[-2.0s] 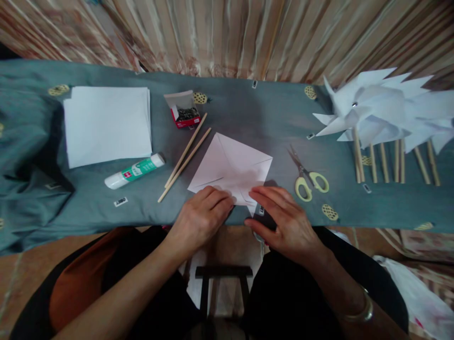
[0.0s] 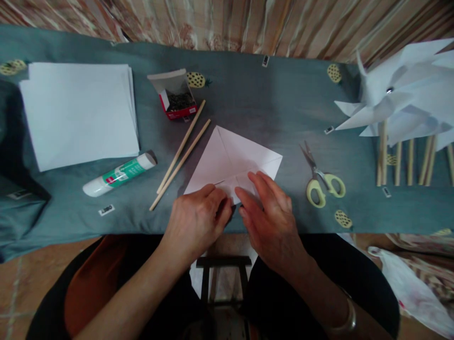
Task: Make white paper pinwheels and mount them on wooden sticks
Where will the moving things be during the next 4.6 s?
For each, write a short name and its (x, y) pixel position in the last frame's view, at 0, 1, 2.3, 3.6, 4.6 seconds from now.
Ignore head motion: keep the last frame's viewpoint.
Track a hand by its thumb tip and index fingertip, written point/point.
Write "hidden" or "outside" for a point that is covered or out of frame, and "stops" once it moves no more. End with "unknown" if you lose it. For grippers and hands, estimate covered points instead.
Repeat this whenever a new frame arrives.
white paper square with diagonal cuts: (233, 171) (233, 171) (240, 181) (248, 182) (250, 177)
left hand: (228, 199)/(223, 205) (228, 199)/(223, 205) (228, 204)/(226, 200) (236, 220)/(246, 204) (232, 177)/(236, 168)
right hand: (245, 209)/(237, 191) (241, 198)/(233, 181) (268, 165)/(267, 152) (281, 215)/(262, 199) (276, 210)/(265, 196)

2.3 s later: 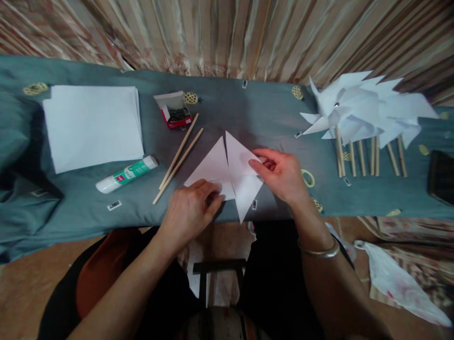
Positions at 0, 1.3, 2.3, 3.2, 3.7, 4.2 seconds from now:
left hand: (220, 196)/(219, 194) (227, 207)/(234, 192) (223, 173)/(226, 166) (225, 173)/(227, 173) stops
right hand: (251, 162)/(250, 153) (264, 202)/(248, 191) (260, 199)/(250, 188) (253, 194)/(240, 180) (254, 189)/(243, 178) (254, 189)/(241, 179)

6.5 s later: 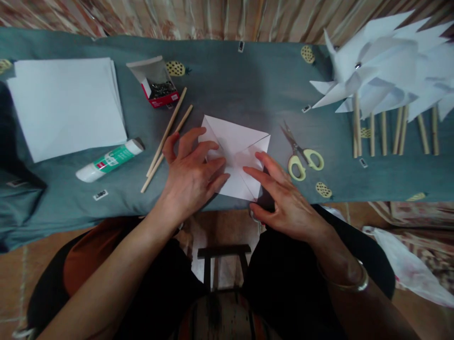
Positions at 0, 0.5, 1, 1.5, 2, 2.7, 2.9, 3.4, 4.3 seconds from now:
right hand: (254, 204)/(243, 172) (259, 198)/(247, 183) (251, 196)/(240, 178) (247, 189)/(234, 180) (251, 171)/(238, 169) (257, 199)/(245, 183) (252, 200)/(249, 185) (250, 202)/(248, 193) (239, 170)/(232, 172)

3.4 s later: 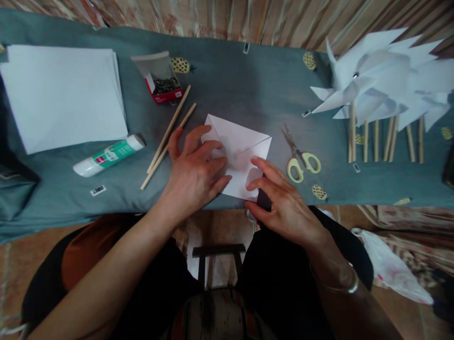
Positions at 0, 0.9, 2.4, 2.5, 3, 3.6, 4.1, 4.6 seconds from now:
left hand: (229, 176)/(230, 171) (225, 170)/(226, 170) (221, 168)/(228, 168) (221, 168)/(228, 167) (221, 169)/(229, 166) (222, 170)/(229, 167) (221, 171)/(231, 173) (221, 174)/(229, 175)
right hand: (249, 201)/(248, 193) (240, 169)/(233, 171) (233, 161)/(232, 165) (233, 161)/(232, 165) (234, 162)/(225, 164) (236, 169)/(223, 162) (246, 170)/(225, 163) (244, 171)/(227, 163)

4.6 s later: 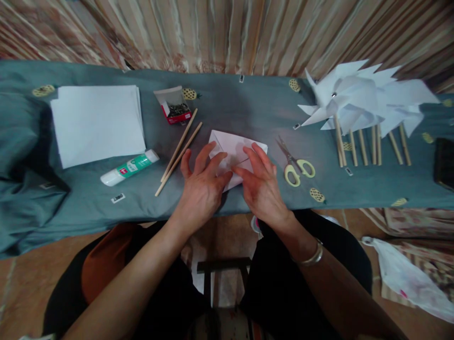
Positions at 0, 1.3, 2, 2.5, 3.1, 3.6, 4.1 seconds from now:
left hand: (226, 180)/(233, 181) (227, 170)/(235, 171) (230, 170)/(235, 170) (227, 171)/(234, 172) (225, 171)/(234, 172) (226, 172)/(234, 173) (230, 172)/(234, 174)
right hand: (247, 177)/(231, 171) (249, 179)/(232, 170) (242, 164)/(230, 166) (276, 156)/(272, 147) (259, 158)/(268, 149) (263, 157)/(263, 157) (248, 170)/(243, 163)

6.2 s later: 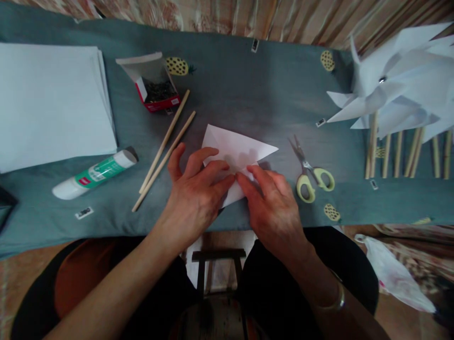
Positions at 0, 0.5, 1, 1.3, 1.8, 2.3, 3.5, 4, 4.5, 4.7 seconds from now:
left hand: (228, 186)/(238, 182) (227, 184)/(235, 185) (228, 183)/(232, 185) (228, 182)/(233, 186) (231, 183)/(234, 188) (232, 182)/(232, 191) (227, 181)/(235, 187) stops
right hand: (249, 193)/(239, 176) (245, 188)/(235, 175) (246, 192)/(234, 174) (244, 192)/(234, 174) (245, 194)/(235, 174) (243, 191)/(233, 174) (275, 149)/(259, 135) (242, 131)/(233, 127) (228, 134)/(222, 129) (223, 134)/(218, 131)

